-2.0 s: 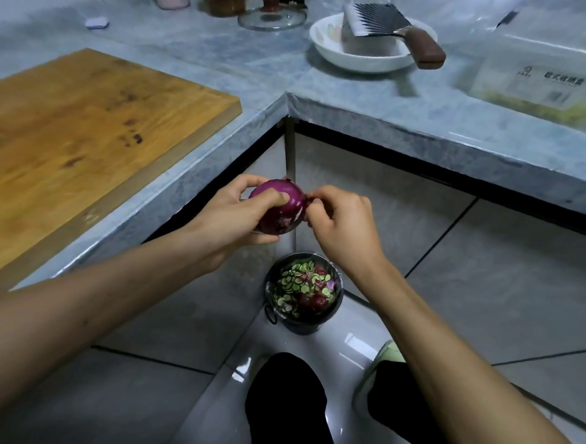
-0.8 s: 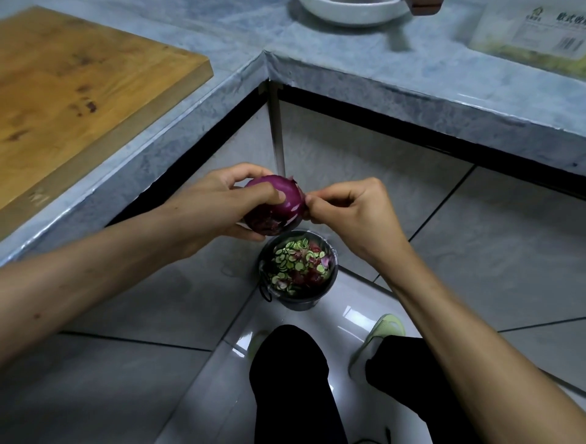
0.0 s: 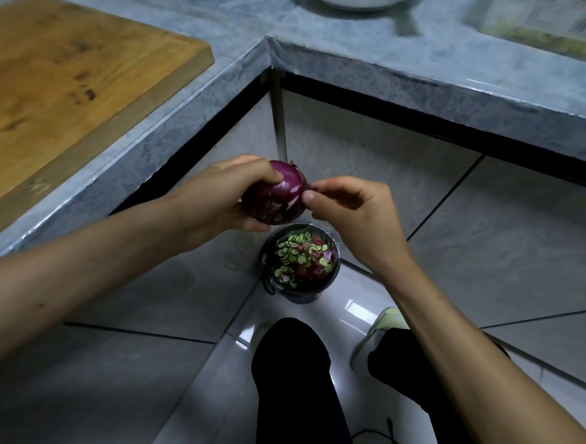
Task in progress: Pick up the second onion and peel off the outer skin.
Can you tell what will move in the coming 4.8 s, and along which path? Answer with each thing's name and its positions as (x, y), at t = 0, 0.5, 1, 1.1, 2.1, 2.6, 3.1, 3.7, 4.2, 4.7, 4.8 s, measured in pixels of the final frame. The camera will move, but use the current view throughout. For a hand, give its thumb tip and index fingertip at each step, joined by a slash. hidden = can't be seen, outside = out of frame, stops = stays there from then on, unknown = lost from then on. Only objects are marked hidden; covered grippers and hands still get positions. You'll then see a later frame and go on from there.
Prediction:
dark red onion: (276, 192) (275, 193) (259, 206) (259, 206) (266, 154) (267, 161) (270, 166) (274, 178) (269, 175) stops
left hand: (279, 176)/(289, 173) (285, 186)/(289, 174) (274, 195)/(268, 189) (274, 195)/(266, 188) (262, 134)/(274, 132) (277, 153)/(273, 140) (281, 158)/(275, 144) (290, 180)/(277, 155) (280, 168)/(269, 155) stops
right hand: (308, 197)/(308, 192) (312, 182)/(308, 189) (316, 199)/(313, 211) (308, 204)/(311, 213) (281, 162)/(285, 131) (287, 172)/(275, 150) (293, 175)/(283, 159) (296, 186)/(284, 175) (289, 179)/(281, 166) (291, 181)/(282, 168) (293, 182)/(284, 173)

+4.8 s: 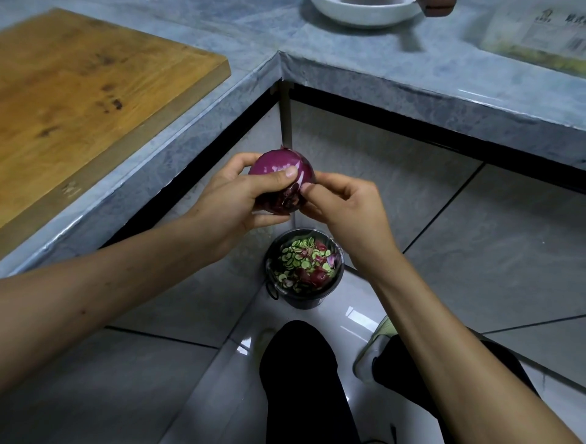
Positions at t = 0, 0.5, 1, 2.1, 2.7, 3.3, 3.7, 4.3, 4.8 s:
dark red onion: (282, 181) (284, 183) (284, 191) (281, 185) (278, 185) (284, 186) (279, 193) (269, 225) (293, 230)
left hand: (296, 175)/(282, 161) (298, 178)/(285, 164) (296, 182)/(285, 174) (296, 180)/(281, 164) (296, 184)/(274, 161) (294, 181)/(284, 168) (291, 188)/(278, 177) (272, 217)/(267, 212) (301, 230)/(282, 207)
right hand: (305, 187)/(297, 178) (317, 195)/(307, 189) (310, 190)/(300, 196) (314, 189)/(310, 178) (316, 191)/(314, 204) (321, 192)/(320, 196) (322, 195)/(321, 206) (313, 206)/(316, 218) (315, 228)/(314, 212)

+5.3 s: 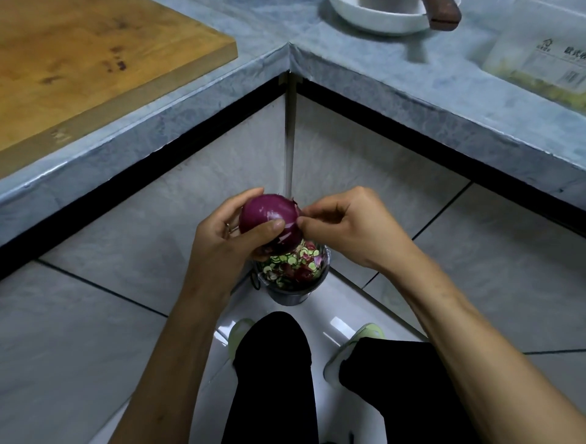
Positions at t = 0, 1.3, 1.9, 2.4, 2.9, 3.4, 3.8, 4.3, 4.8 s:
dark red onion: (271, 223) (269, 219) (265, 211) (262, 214) (258, 226) (261, 229) (256, 231) (265, 225) (270, 218)
left hand: (280, 224)/(265, 189) (281, 214)/(260, 182) (277, 209)/(254, 176) (270, 211)/(253, 180) (261, 215)/(251, 200) (264, 220)/(255, 209) (258, 223)/(250, 211) (274, 225)/(258, 194) (282, 221)/(266, 174)
right hand: (299, 219)/(298, 226) (302, 210)/(298, 227) (300, 205)/(296, 205) (302, 207)/(300, 213) (314, 210)/(313, 224) (307, 209)/(307, 219) (309, 212)/(305, 219) (286, 222)/(284, 209) (300, 215)/(300, 205)

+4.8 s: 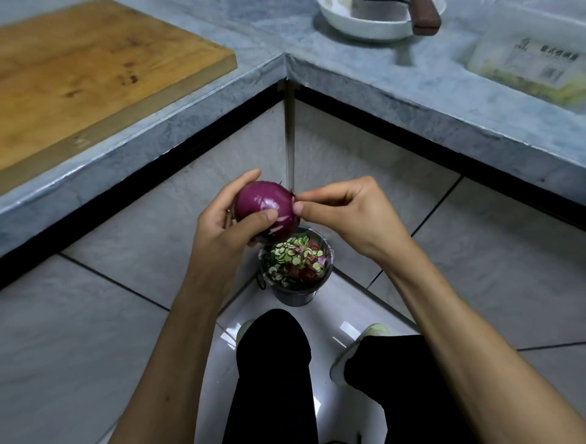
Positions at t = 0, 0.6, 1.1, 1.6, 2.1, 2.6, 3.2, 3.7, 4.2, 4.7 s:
dark red onion: (266, 211) (262, 224) (274, 229) (273, 244) (265, 248) (270, 242) (262, 233) (271, 228) (257, 220) (257, 227)
left hand: (277, 213)/(262, 172) (272, 224)/(261, 181) (283, 231)/(273, 189) (282, 242)/(278, 203) (270, 245)/(265, 209) (270, 242)/(261, 214) (269, 226)/(260, 208) (277, 220)/(270, 205) (254, 211)/(256, 206) (252, 212)/(256, 213)
right hand: (294, 208)/(294, 199) (291, 220)/(291, 217) (306, 225)/(304, 225) (301, 241)/(300, 240) (293, 245)/(300, 256) (305, 234)/(297, 242) (284, 226)/(282, 218) (291, 212)/(294, 220) (305, 212)/(306, 227) (300, 209)/(296, 210)

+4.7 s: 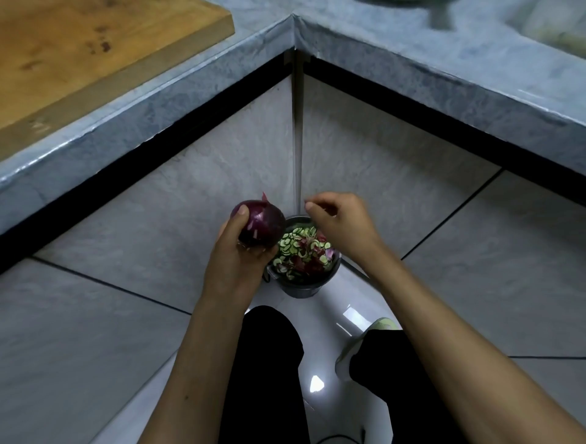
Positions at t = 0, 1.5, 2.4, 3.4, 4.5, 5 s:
dark red onion: (258, 224) (262, 241) (258, 223) (266, 220) (263, 227) (258, 220)
left hand: (252, 208)/(258, 208) (264, 219)/(241, 229) (242, 199)/(255, 211) (259, 214)/(266, 212) (256, 220)/(254, 201) (252, 216)/(250, 197)
right hand: (308, 204)/(304, 204) (289, 245)/(280, 233) (302, 222)/(283, 229) (292, 203)/(285, 202) (294, 232)/(280, 222) (289, 219)/(280, 210)

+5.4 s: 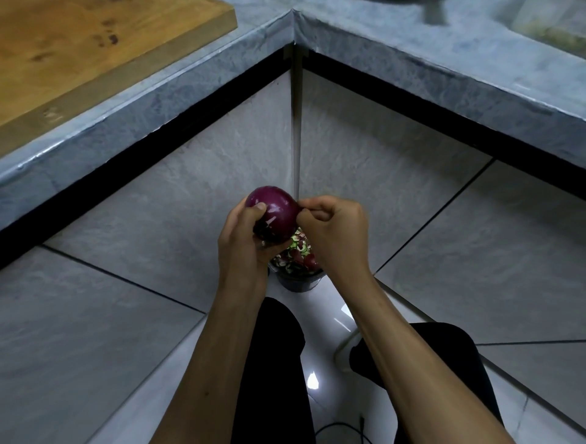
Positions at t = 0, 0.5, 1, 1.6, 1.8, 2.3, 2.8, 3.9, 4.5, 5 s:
dark red onion: (272, 214) (265, 217) (264, 214) (257, 214) (250, 220) (260, 235) (258, 232) (260, 225) (279, 219) (287, 226)
left hand: (264, 209)/(261, 199) (254, 212)/(266, 208) (252, 210)/(265, 206) (251, 193)/(266, 192) (246, 204)/(260, 201) (259, 222)/(264, 214) (254, 218)/(263, 213) (249, 208)/(262, 208) (252, 199)/(285, 216) (264, 185)/(290, 206)
right hand: (305, 214)/(296, 203) (309, 199)/(308, 210) (313, 192)/(306, 190) (274, 219)/(276, 195) (274, 231)/(277, 200) (285, 244)/(279, 233) (295, 227)/(282, 211) (314, 212)/(318, 223) (287, 237)/(296, 196) (302, 234)/(294, 211)

